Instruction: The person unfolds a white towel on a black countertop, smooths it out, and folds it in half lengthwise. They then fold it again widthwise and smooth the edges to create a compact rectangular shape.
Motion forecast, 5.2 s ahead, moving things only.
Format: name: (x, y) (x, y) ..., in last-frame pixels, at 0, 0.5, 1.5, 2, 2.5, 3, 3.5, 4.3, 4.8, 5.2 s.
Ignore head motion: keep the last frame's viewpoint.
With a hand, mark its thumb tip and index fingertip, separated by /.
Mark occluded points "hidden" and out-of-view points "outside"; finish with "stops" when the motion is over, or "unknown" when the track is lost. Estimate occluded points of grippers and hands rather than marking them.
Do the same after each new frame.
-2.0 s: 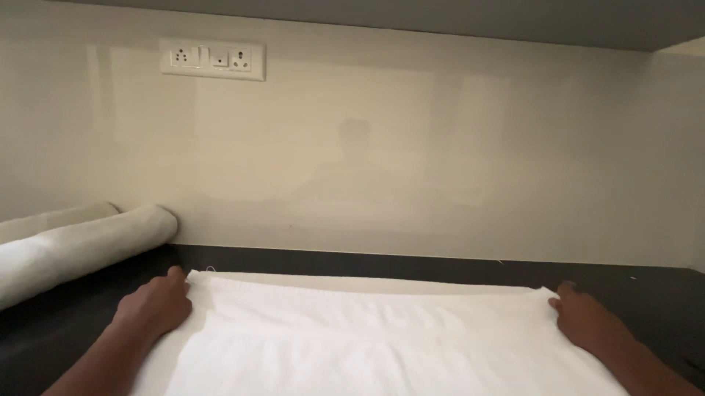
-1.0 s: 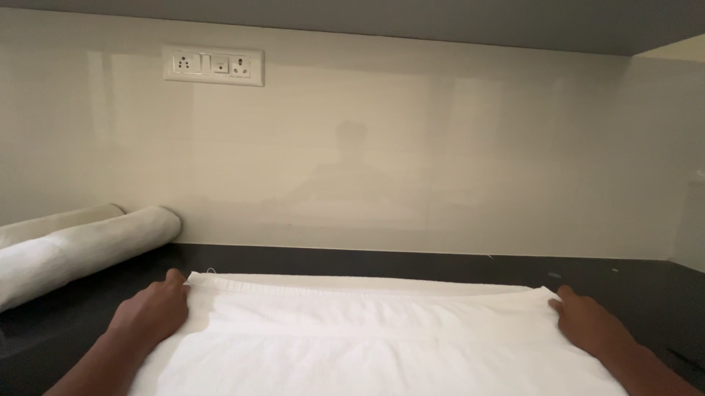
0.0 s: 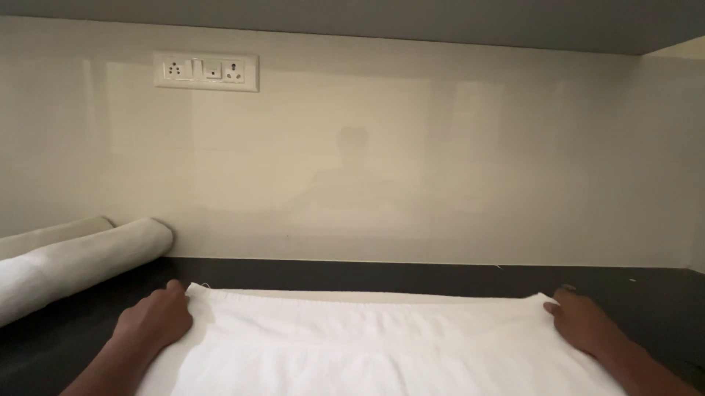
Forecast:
left hand: (183, 305)/(177, 300) (188, 303)/(179, 306) (193, 287)/(184, 287) (200, 300)/(196, 290) (204, 289)/(192, 284) (206, 294)/(198, 287) (206, 295)/(199, 287) (207, 300)/(201, 290) (215, 286)/(208, 278) (215, 294)/(209, 293)
right hand: (548, 304)/(556, 307) (553, 316)/(561, 315) (552, 299)/(562, 307) (548, 309)/(554, 312) (539, 298)/(546, 302) (538, 308)/(545, 309) (539, 308)/(545, 310) (540, 309)/(547, 300) (541, 297)/(546, 288) (535, 304)/(540, 295)

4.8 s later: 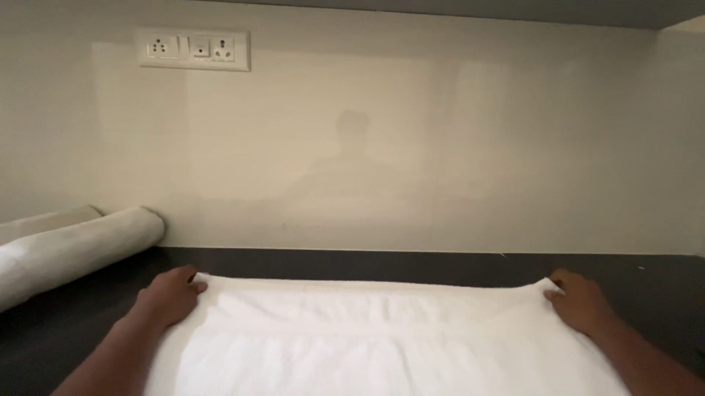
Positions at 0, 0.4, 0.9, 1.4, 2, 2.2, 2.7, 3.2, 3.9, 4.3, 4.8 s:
left hand: (201, 284)/(194, 275) (202, 293)/(196, 291) (202, 293)/(195, 293) (202, 278)/(196, 272) (204, 284)/(195, 281) (207, 278)/(198, 272) (211, 268)/(199, 261) (211, 271)/(196, 272) stops
right hand: (547, 291)/(552, 282) (541, 299)/(546, 290) (539, 298)/(547, 293) (544, 275)/(552, 275) (533, 297)/(542, 284) (530, 297)/(544, 286) (522, 292)/(535, 293) (526, 286)/(545, 292) (528, 285)/(547, 294) (530, 270)/(542, 282) (531, 273)/(541, 282)

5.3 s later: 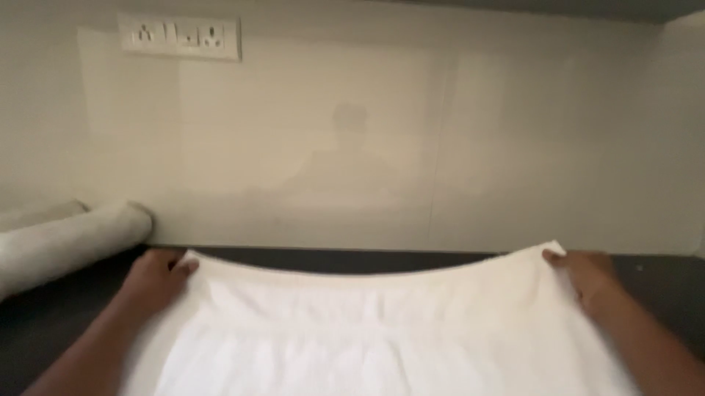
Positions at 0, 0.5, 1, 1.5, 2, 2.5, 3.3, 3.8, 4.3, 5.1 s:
white towel: (377, 334) (380, 260) (377, 281) (374, 329) (368, 312) (368, 310) (368, 319) (367, 321) (361, 317) (369, 318)
left hand: (196, 264)/(183, 262) (157, 148)/(148, 152) (111, 262)/(124, 241) (166, 329)/(161, 329) (362, 376)/(364, 345) (346, 349)/(342, 337) (353, 362)/(338, 346) (364, 383)/(337, 362) (357, 366)/(336, 348) (223, 335)/(208, 314)
right hand: (543, 259)/(568, 265) (601, 169)/(611, 177) (642, 252)/(629, 238) (599, 339)/(604, 348) (387, 379)/(379, 338) (399, 343)/(400, 324) (403, 357)/(403, 344) (395, 371)/(402, 360) (392, 343)/(415, 305) (384, 354)/(416, 318)

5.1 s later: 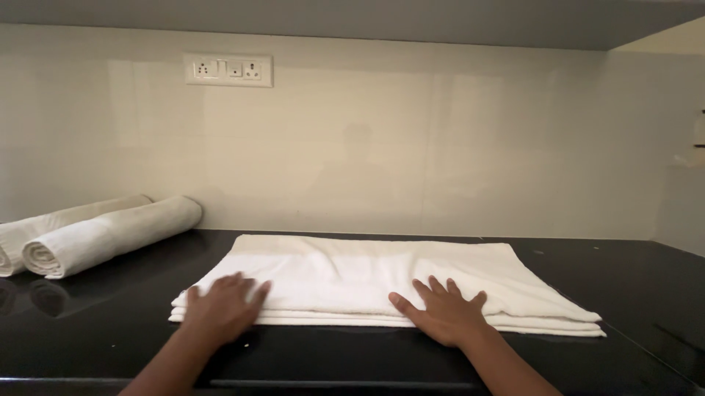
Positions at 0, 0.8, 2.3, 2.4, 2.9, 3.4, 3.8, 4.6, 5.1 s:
left hand: (269, 291)/(254, 279) (175, 306)/(188, 291) (326, 322)/(331, 299) (325, 319)/(329, 298) (324, 316)/(328, 299) (326, 310)/(315, 293) (328, 309)/(305, 301) (313, 300)/(297, 305) (311, 303)/(306, 273)
right hand: (392, 302)/(417, 283) (390, 314)/(418, 281) (570, 310)/(556, 295) (584, 309)/(572, 302) (595, 317)/(573, 303) (590, 322)/(572, 310) (481, 263)/(524, 284) (478, 296)/(499, 279) (530, 287)/(548, 306)

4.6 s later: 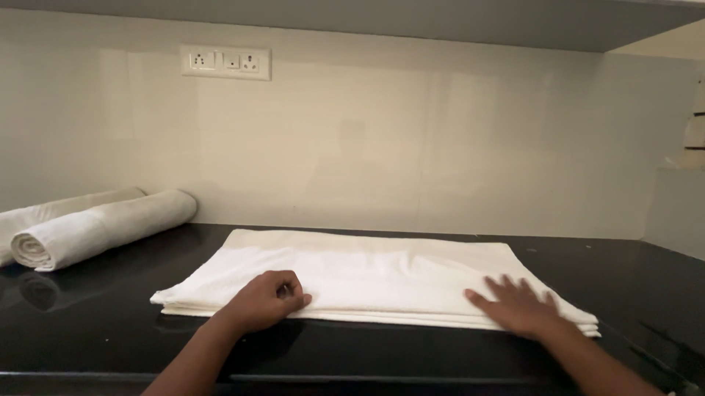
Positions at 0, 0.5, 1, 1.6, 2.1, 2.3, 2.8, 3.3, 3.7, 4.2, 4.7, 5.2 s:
left hand: (308, 298)/(293, 302) (307, 300)/(301, 271) (300, 292)/(292, 274) (248, 288)/(218, 278) (250, 292)/(212, 268) (322, 290)/(311, 252) (361, 317)/(367, 307) (356, 311)/(359, 309) (363, 313)/(358, 306) (363, 295)/(363, 283) (329, 299)/(308, 275) (232, 288)/(210, 271)
right hand: (469, 295)/(491, 279) (520, 287)/(537, 305) (520, 299)/(563, 314) (520, 309)/(544, 292) (507, 308)/(546, 288) (450, 312)/(478, 277) (429, 318)/(433, 306) (419, 306)/(438, 315) (374, 291)/(391, 268) (367, 305)/(382, 276) (366, 307)/(385, 280) (365, 309)/(384, 282)

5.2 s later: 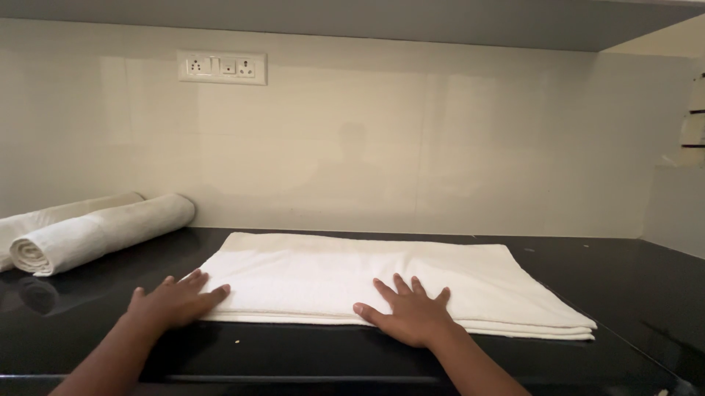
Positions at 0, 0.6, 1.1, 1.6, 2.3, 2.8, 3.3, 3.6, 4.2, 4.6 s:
white towel: (370, 279) (362, 283) (360, 287) (366, 288) (371, 291) (372, 296) (377, 294) (372, 291) (364, 296) (366, 295)
left hand: (225, 291)/(203, 275) (317, 276)/(321, 259) (294, 259)/(278, 244) (333, 263)/(339, 252) (361, 253)/(360, 246) (363, 256)/(365, 243) (365, 253)/(365, 239) (364, 256)/(362, 241) (267, 244)/(256, 234) (258, 238)/(252, 221)
right hand: (357, 311)/(377, 283) (359, 314)/(377, 286) (363, 315)/(384, 293) (362, 267)/(374, 249) (363, 272)/(378, 253) (428, 254)/(442, 245) (477, 237)/(502, 228) (373, 242)/(385, 238) (366, 258)/(379, 246) (367, 260)/(379, 246)

